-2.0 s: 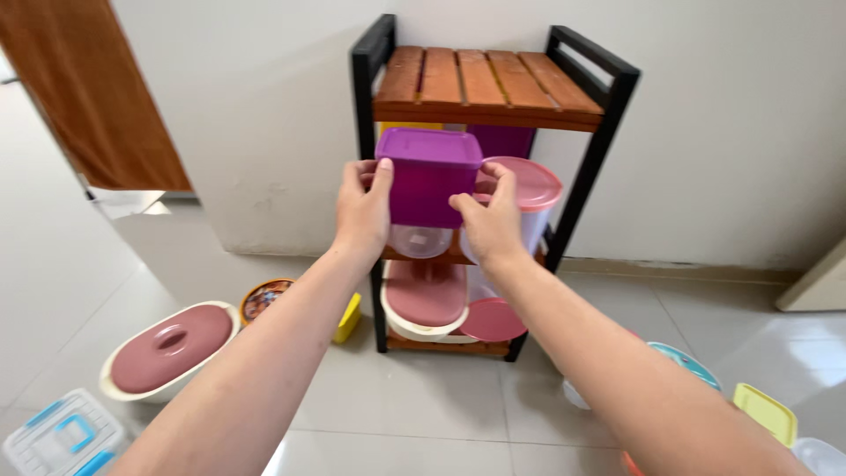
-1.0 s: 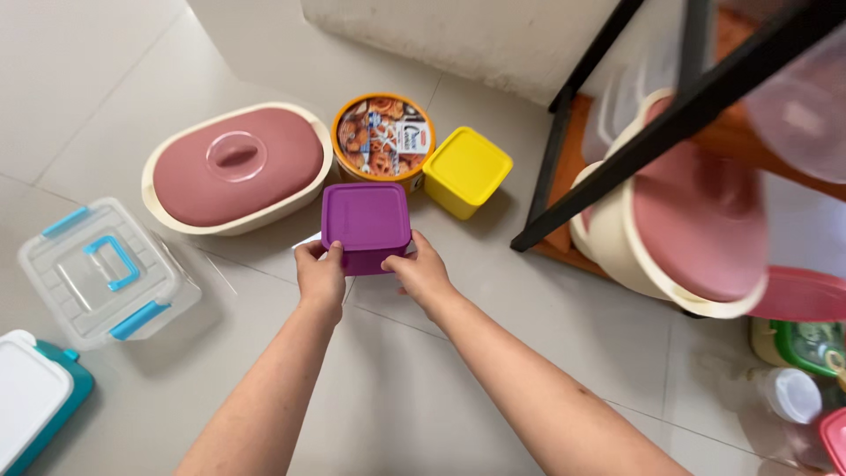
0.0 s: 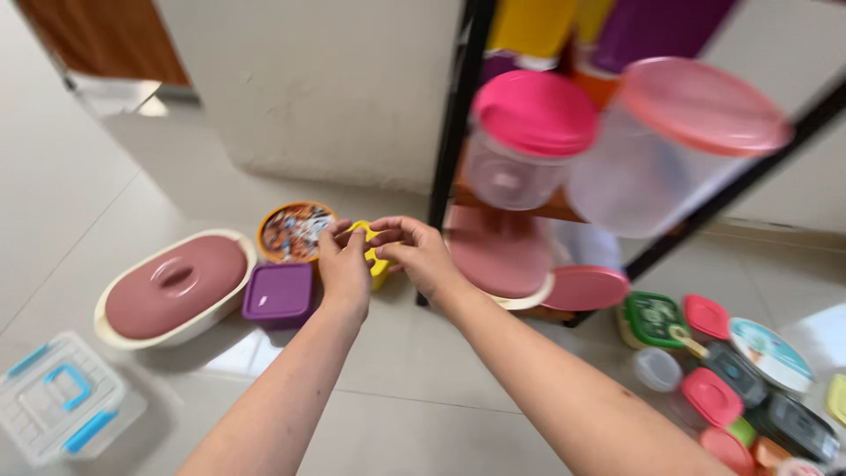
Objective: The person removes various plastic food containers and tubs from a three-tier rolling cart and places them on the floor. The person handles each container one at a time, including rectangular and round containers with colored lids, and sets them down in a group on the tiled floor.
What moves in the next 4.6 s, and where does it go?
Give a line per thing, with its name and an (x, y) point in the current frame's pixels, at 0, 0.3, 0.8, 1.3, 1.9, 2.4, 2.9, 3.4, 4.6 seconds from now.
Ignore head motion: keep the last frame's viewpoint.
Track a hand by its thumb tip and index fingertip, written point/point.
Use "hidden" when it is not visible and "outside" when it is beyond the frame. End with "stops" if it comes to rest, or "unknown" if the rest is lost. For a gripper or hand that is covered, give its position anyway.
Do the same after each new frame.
large clear canister with light pink lid: (671, 145) (671, 145) (685, 129) (701, 144) (332, 320) outside (76, 470) (37, 424) outside
left hand: (358, 230)/(350, 223) (568, 145)/(555, 138) (701, 108)/(602, 110) (683, 145)/(615, 122) (184, 315)/(216, 287) outside outside outside (395, 167)/(388, 167)
right hand: (384, 250)/(376, 230) (624, 153)/(625, 132) (759, 128)/(777, 96) (803, 133)/(793, 133) (431, 274)/(449, 302) outside/(116, 470) (122, 450)/(135, 431) (85, 396)/(100, 379) (524, 147)/(521, 178)

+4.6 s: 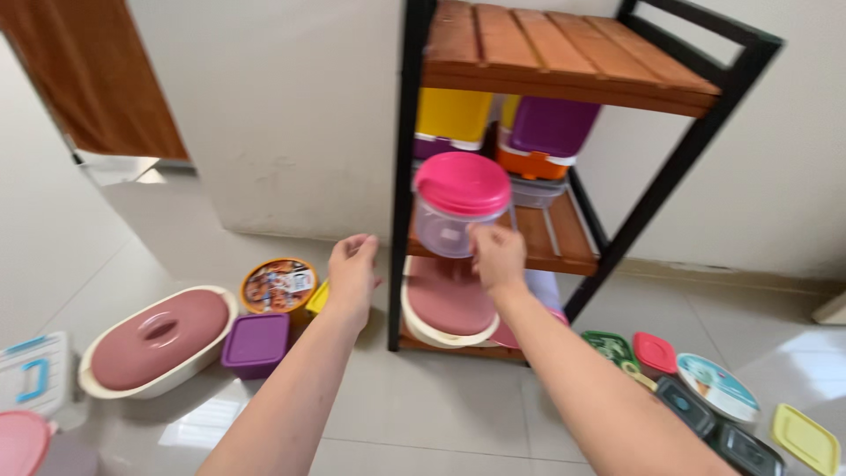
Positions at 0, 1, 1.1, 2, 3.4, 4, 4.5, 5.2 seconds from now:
clear round container with hot pink lid: (461, 201) (406, 264) (342, 287) (147, 435) (125, 416) stops
shallow purple square container: (553, 126) (553, 126) (553, 126) (553, 126) (553, 126) (542, 112) (549, 116) (395, 251)
left hand: (372, 239)/(367, 238) (357, 254)/(347, 248) (284, 276)/(282, 269) (132, 462)/(120, 464) (439, 251)/(434, 242) (526, 137)/(501, 114) (522, 123)/(514, 112) (357, 267)/(346, 263)
right hand: (471, 221)/(471, 244) (448, 240)/(443, 257) (385, 264)/(390, 283) (184, 426)/(205, 413) (516, 234)/(512, 224) (572, 140)/(583, 126) (575, 138)/(589, 122) (436, 266)/(443, 257)

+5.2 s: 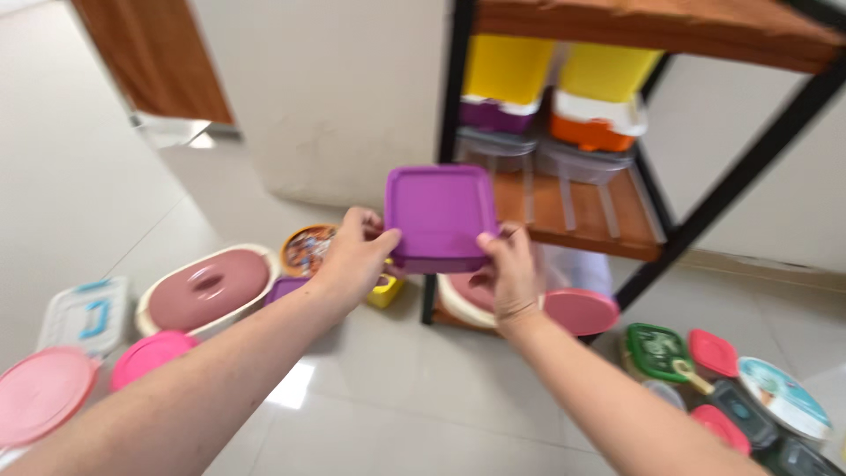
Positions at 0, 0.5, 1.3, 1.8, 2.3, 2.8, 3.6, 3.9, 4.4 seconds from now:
shallow purple square container: (440, 217) (353, 326) (363, 318) stops
shallow yellow square container: (508, 69) (508, 69) (508, 69) (508, 69) (507, 64) (514, 83) (460, 203) (304, 277) (274, 377)
left hand: (396, 231)/(384, 226) (327, 338)/(323, 334) (345, 334)/(331, 327) (429, 219)/(430, 211) (522, 76)/(491, 75) (507, 38)/(495, 39) (414, 204)/(414, 191) (263, 300)/(256, 280) (254, 408)/(241, 395)
right hand: (486, 235)/(494, 226) (377, 332)/(385, 332) (369, 338)/(385, 318) (484, 238)/(475, 227) (578, 113)/(588, 89) (542, 84)/(553, 71) (504, 201)/(515, 201) (329, 287)/(344, 272) (285, 386)/(300, 363)

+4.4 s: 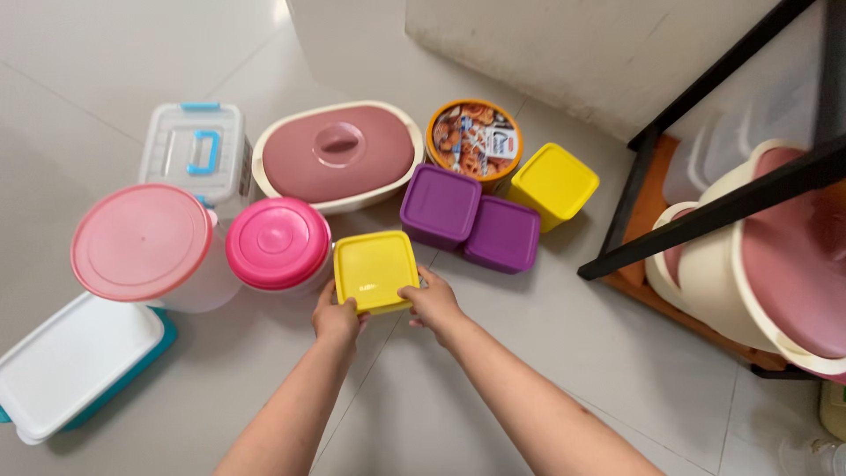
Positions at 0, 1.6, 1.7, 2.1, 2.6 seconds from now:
left hand: (352, 302)/(336, 280) outside unknown
right hand: (402, 294)/(416, 268) outside outside outside outside

